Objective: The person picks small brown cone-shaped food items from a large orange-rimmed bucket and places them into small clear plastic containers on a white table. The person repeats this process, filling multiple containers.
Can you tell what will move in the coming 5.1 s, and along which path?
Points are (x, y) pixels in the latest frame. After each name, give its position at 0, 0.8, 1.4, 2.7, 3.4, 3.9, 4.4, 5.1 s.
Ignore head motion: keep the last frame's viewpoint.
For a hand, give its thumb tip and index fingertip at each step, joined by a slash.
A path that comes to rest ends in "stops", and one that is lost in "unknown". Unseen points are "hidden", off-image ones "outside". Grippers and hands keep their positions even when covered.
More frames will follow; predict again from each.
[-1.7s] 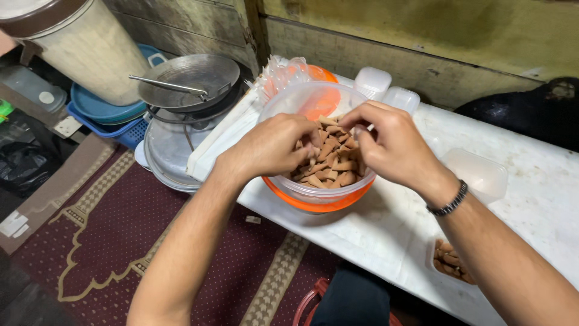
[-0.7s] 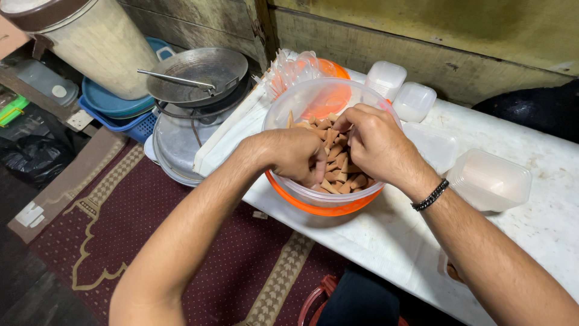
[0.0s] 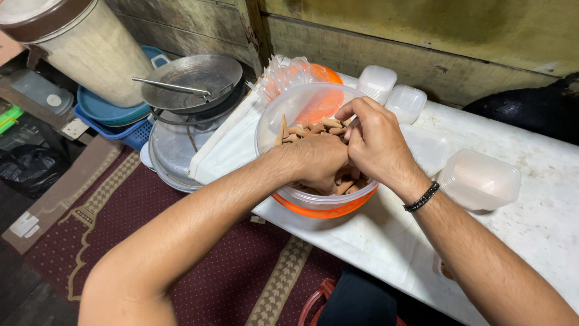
small brown cone: hidden (347, 170) (488, 277) (485, 278) (483, 277) (482, 275) stops
left hand: (344, 193)/(339, 170) (348, 184)/(349, 169) (478, 279)/(484, 275) (463, 299)/(474, 232) (461, 291)/(470, 229) stops
right hand: (363, 127)/(340, 120) (413, 133)/(409, 122) (497, 286)/(488, 275) (479, 279)/(477, 274) (473, 279)/(472, 275) (482, 279)/(478, 275) (496, 287)/(475, 275) (501, 291)/(475, 275)

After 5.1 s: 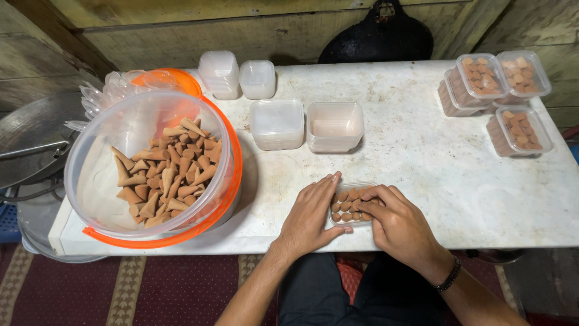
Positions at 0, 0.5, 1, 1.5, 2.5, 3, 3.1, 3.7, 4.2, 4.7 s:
clear plastic bucket with orange handle: (152, 168) (152, 168) (152, 168) (167, 165) (157, 170) (150, 168) stops
small brown cone: hidden hidden hidden hidden (175, 156) (262, 198) (295, 201) (371, 206) (368, 205) (354, 210)
left hand: (349, 229)/(338, 175) (350, 241)/(334, 177) (199, 230)/(198, 199) (124, 146)/(132, 133) (117, 151)/(125, 133) (232, 193)/(237, 169) (289, 215)/(287, 186) (378, 216)/(372, 202) (358, 243)/(340, 182) (352, 233)/(338, 181)
right hand: (379, 213)/(358, 209) (384, 210)/(360, 199) (263, 164)/(250, 176) (183, 133)/(177, 129) (188, 141)/(191, 142) (274, 195)/(271, 189) (307, 200)/(303, 196) (380, 212)/(375, 196) (383, 210)/(372, 205) (358, 218)/(351, 218)

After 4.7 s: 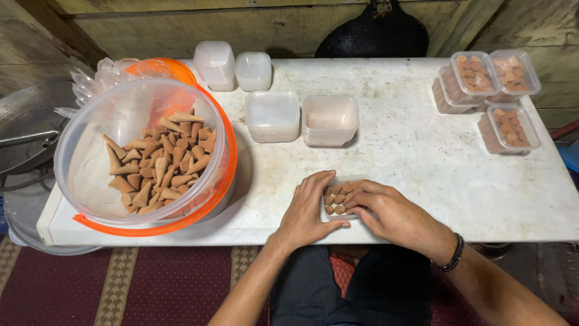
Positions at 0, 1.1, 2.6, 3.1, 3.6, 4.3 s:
left hand: (348, 225)/(335, 174) (346, 218)/(341, 204) (345, 217)/(337, 206) (344, 217)/(338, 207) (348, 221)/(341, 211) (340, 215)/(335, 199)
right hand: (354, 210)/(347, 210) (351, 211)/(353, 209) (358, 210)/(354, 213) (366, 201)/(360, 205) (370, 201)/(362, 206) (374, 198)/(363, 199)

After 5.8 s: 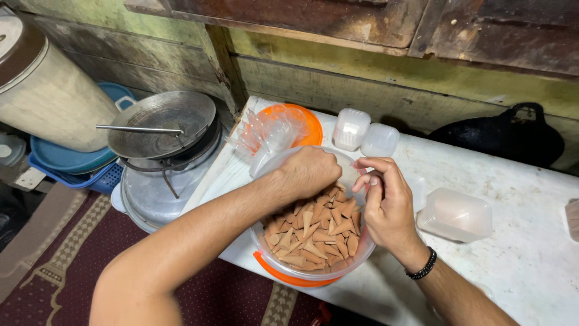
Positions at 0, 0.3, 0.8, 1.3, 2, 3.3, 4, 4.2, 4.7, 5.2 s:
small brown cone: hidden hidden hidden hidden outside (454, 300) (455, 296) (460, 295) hidden hidden
left hand: (320, 174)/(323, 176) (301, 191)/(298, 186) (335, 179)/(327, 171) (334, 174)/(320, 174) outside/(503, 319) outside/(449, 269) outside/(448, 269) (460, 325)/(450, 270) outside/(464, 285) (344, 266)/(352, 251)
right hand: (380, 177)/(361, 160) (380, 177)/(360, 163) (377, 178)/(359, 163) (377, 177)/(362, 166) outside (454, 299)/(455, 299) (455, 301)/(456, 297) (474, 297)/(472, 295) (496, 295)/(486, 289) (390, 219)/(374, 214)

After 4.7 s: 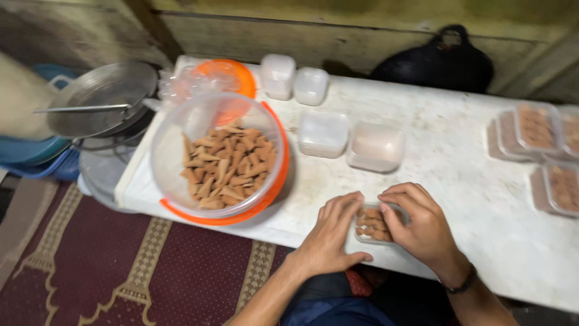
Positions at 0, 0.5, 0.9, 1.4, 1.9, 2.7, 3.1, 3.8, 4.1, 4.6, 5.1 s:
left hand: (370, 259)/(364, 200) (212, 188)/(220, 174) (223, 137)/(224, 131) (228, 134)/(222, 126) (228, 140)/(223, 130) (247, 126)/(239, 123) (252, 139)/(253, 131) (273, 148)/(270, 147) (277, 156)/(276, 151) (234, 159)/(235, 155) (225, 155)/(228, 132)
right hand: (386, 204)/(380, 200) (266, 143)/(250, 140) (268, 120)/(251, 107) (265, 121)/(243, 110) (265, 123)/(243, 113) (265, 122)/(243, 113) (270, 123)/(253, 110) stops

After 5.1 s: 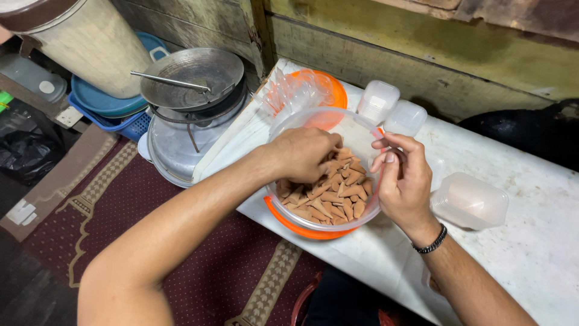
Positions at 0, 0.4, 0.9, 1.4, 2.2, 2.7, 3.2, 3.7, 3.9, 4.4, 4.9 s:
small brown cone: hidden (391, 215) (496, 291) (487, 277) (460, 275) (458, 273) (457, 271) (457, 271) (457, 271) (457, 271) hidden
left hand: (329, 169)/(335, 147) (399, 229)/(417, 184) (480, 288)/(480, 278) (464, 271)/(466, 255) (434, 262)/(438, 250) (437, 265)/(442, 253) (439, 266)/(448, 258) (441, 271)/(450, 271) (444, 276)/(449, 271) (446, 275)/(452, 267) (454, 289)/(463, 274)
right hand: (396, 152)/(389, 137) (436, 220)/(444, 199) (495, 307)/(496, 287) (493, 287)/(496, 277) (448, 284)/(448, 283) (462, 293)/(446, 284) (474, 293)/(452, 284) (474, 288)/(455, 278) (476, 288)/(455, 279) (477, 288)/(456, 275) (495, 268)/(466, 256)

